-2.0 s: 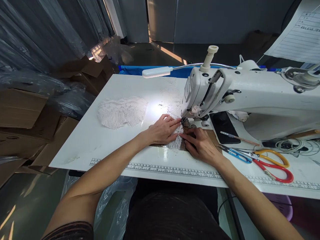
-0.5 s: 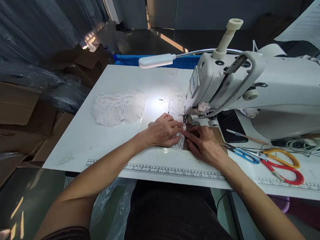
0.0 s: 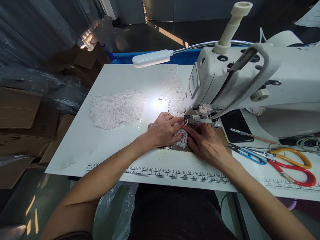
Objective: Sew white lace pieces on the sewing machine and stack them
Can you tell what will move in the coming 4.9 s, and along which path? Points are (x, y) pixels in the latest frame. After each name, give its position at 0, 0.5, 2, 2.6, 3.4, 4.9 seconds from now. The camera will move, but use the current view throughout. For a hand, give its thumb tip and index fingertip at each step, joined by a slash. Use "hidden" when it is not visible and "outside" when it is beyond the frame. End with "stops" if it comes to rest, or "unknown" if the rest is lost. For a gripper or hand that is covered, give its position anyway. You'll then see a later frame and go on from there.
white lace piece: (181, 137) (180, 131) (179, 133) (181, 129) (181, 127) (176, 114)
left hand: (183, 134)/(185, 127) (183, 126)/(184, 118) (183, 129)/(185, 127) (183, 138)/(185, 137) (182, 138)/(179, 140) (180, 145)/(184, 132)
right hand: (189, 138)/(184, 128) (189, 139)/(184, 129) (189, 137)/(183, 130) (192, 145)/(182, 142) (193, 136)/(185, 128) (193, 136)/(184, 127)

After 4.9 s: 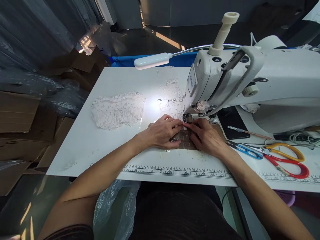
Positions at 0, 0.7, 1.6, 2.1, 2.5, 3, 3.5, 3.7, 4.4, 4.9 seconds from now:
white lace piece: (176, 113) (176, 110) (175, 107) stops
white lace piece: hidden hidden hidden hidden hidden (116, 112) (171, 140) (171, 141) (187, 184) (185, 136)
left hand: (181, 143)/(184, 131) (182, 140)/(185, 125) (184, 140)/(185, 119) (185, 134)/(186, 116) (158, 118)/(154, 104) (130, 109)/(130, 118) (156, 123)/(158, 115) (161, 127)/(160, 122) (174, 163)/(176, 149) (173, 130)/(173, 123)
right hand: (192, 134)/(184, 125) (191, 132)/(184, 125) (197, 125)/(195, 122) (195, 132)/(192, 123) (195, 136)/(193, 127) (195, 135)/(193, 127) (195, 133)/(189, 129) (194, 134)/(187, 131) (204, 180)/(198, 179) (199, 129)/(198, 127)

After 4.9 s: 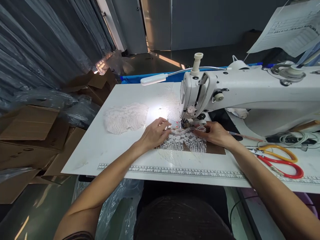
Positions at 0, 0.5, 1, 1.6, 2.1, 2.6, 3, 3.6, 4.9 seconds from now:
white lace piece: (182, 139) (173, 140) (172, 140) (171, 141) (171, 140) (171, 140) (171, 140) (175, 144) (176, 139)
left hand: (171, 132)/(171, 128) (178, 142)/(172, 127) (171, 139)/(167, 128) (170, 137)/(166, 127) (170, 137)/(166, 128) (170, 137)/(166, 128) (169, 135)/(166, 127) (178, 140)/(181, 137) (179, 136)/(184, 127)
right hand: (194, 132)/(195, 131) (178, 130)/(175, 130) (185, 139)/(178, 133) (187, 142)/(179, 138) (189, 145)/(179, 143) (188, 146)/(179, 143) (188, 146)/(179, 142) (189, 146)/(178, 143) (188, 141)/(181, 136)

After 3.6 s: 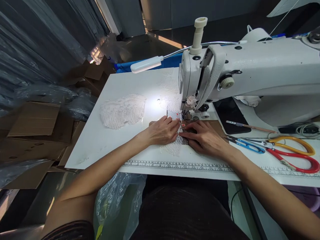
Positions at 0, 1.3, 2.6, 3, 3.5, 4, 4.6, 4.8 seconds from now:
white lace piece: (174, 138) (176, 133) (179, 131) (178, 127) (173, 124) (174, 124) stops
left hand: (178, 134)/(181, 130) (179, 130)/(185, 120) (182, 127)/(184, 121) (180, 119)/(181, 113) (174, 108)/(177, 103) unknown
right hand: (190, 140)/(179, 136) (189, 134)/(182, 129) (188, 130)/(180, 123) (188, 130)/(182, 122) (196, 130)/(189, 126) stops

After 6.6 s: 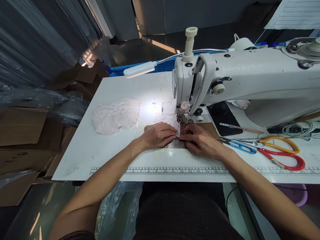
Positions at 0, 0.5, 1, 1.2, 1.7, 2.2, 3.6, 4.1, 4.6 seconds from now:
white lace piece: (173, 127) (173, 126) (173, 127) (172, 126) (172, 126) (171, 123) (168, 112) stops
left hand: (176, 138)/(178, 137) (175, 138)/(174, 139) (175, 138)/(175, 141) (175, 138)/(175, 140) (174, 145)/(176, 143) (173, 147)/(174, 141) (175, 141)/(178, 128) (177, 139)/(177, 124) (178, 139)/(177, 123)
right hand: (187, 141)/(177, 139) (188, 133)/(179, 127) (189, 133)/(178, 131) (188, 134)/(178, 131) (188, 135)/(177, 132) (186, 136)/(177, 134) (186, 133)/(178, 127) (192, 128)/(183, 124) (193, 119)/(190, 124)

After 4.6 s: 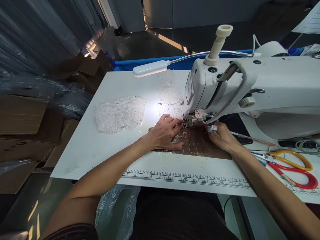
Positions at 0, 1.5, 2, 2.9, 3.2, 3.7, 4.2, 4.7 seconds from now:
white lace piece: hidden (122, 117) (122, 116) (162, 147) (188, 196) (189, 143) (196, 144) (172, 145)
left hand: (183, 145)/(184, 127) (100, 112)/(103, 109) (101, 113)/(105, 111) (192, 179)/(197, 163) (191, 182)/(187, 179) (175, 146)/(172, 138) (177, 147)/(180, 141) (176, 143)/(170, 129)

